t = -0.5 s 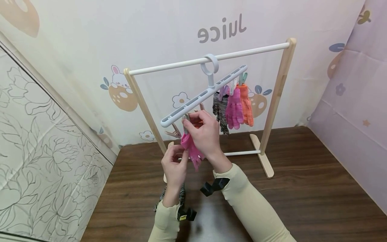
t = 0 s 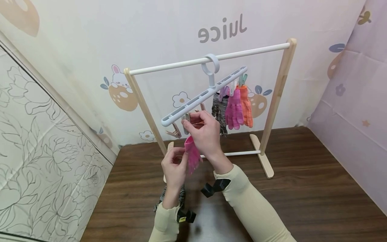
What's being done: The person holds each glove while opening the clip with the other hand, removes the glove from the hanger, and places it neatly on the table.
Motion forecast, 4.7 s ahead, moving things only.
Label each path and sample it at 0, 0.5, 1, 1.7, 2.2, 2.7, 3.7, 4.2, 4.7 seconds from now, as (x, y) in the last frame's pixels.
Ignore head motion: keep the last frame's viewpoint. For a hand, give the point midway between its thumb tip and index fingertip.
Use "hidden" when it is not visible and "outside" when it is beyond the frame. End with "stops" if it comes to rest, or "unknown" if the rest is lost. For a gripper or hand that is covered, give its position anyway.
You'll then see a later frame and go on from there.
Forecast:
pink glove: (193, 154) (194, 158) (195, 162) (196, 169) (197, 176) (198, 182) (199, 191) (198, 195) (197, 197)
left hand: (192, 150) (192, 154) (193, 156) (194, 165) (196, 171) (198, 176) (201, 182) (199, 182) (196, 183)

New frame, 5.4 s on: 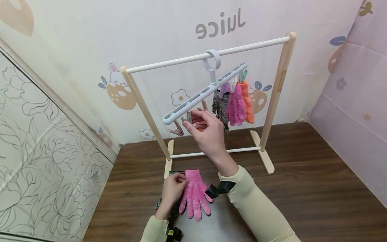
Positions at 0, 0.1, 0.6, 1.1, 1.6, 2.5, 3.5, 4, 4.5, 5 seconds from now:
left hand: (192, 181) (192, 181) (192, 181) (191, 180) (191, 175) (194, 160) (203, 142) (205, 132) (204, 126) (206, 123)
right hand: (192, 118) (192, 118) (194, 118) (195, 118) (197, 119) (211, 124) (226, 136) (229, 140) (231, 143) (231, 144)

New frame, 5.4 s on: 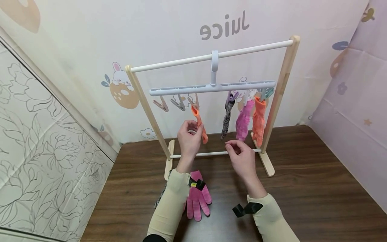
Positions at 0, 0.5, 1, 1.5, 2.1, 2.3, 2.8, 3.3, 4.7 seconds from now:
orange glove: (200, 123) (200, 126) (198, 127) (198, 128) (201, 130) (201, 131) (202, 132) (201, 133) (204, 140)
left hand: (206, 125) (207, 128) (206, 130) (207, 131) (209, 132) (209, 132) (210, 133) (209, 132) (209, 136)
right hand: (233, 144) (231, 137) (225, 125) (218, 116) (209, 110) (207, 109) (204, 107) stops

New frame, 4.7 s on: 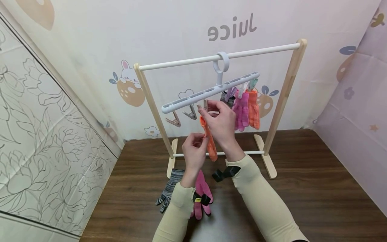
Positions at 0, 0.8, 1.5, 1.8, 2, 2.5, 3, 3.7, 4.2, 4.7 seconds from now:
orange glove: (210, 139) (210, 144) (211, 148) (211, 151) (212, 154) (213, 163) (216, 170) (221, 180) (221, 187) (222, 189)
left hand: (213, 136) (213, 141) (214, 145) (215, 148) (214, 151) (217, 158) (219, 163) (221, 171) (221, 175) (221, 177)
right hand: (208, 106) (209, 108) (217, 116) (221, 120) (222, 123) (226, 127) (230, 128) (237, 134) stops

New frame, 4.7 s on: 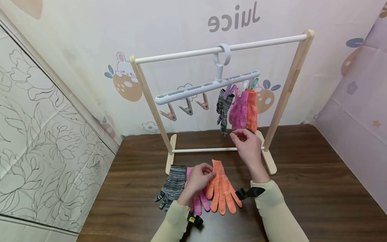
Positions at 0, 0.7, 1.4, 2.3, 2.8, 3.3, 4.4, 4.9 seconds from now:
gray striped glove: (224, 110) (224, 110) (224, 110) (224, 112) (225, 117) (227, 119) (232, 122) (231, 128)
pale blue clip hanger: (211, 86) (211, 86) (211, 86) (211, 86) (209, 87) (214, 84) (221, 84) (222, 85)
left hand: (221, 174) (218, 177) (216, 174) (217, 172) (217, 167) (217, 159) (228, 119) (240, 101)
right hand: (238, 133) (240, 128) (237, 115) (234, 110) (236, 115) (238, 118) (239, 121) (239, 122)

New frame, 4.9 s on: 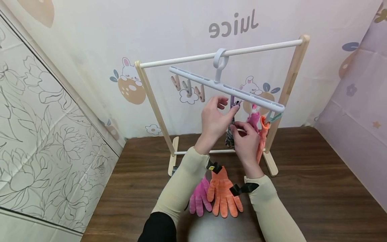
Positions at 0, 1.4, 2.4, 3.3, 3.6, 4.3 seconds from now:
gray striped glove: (231, 129) (231, 135) (232, 137) (237, 147) (237, 153) (240, 158)
right hand: (239, 124) (241, 125) (244, 131) (249, 139) (248, 144) (253, 149)

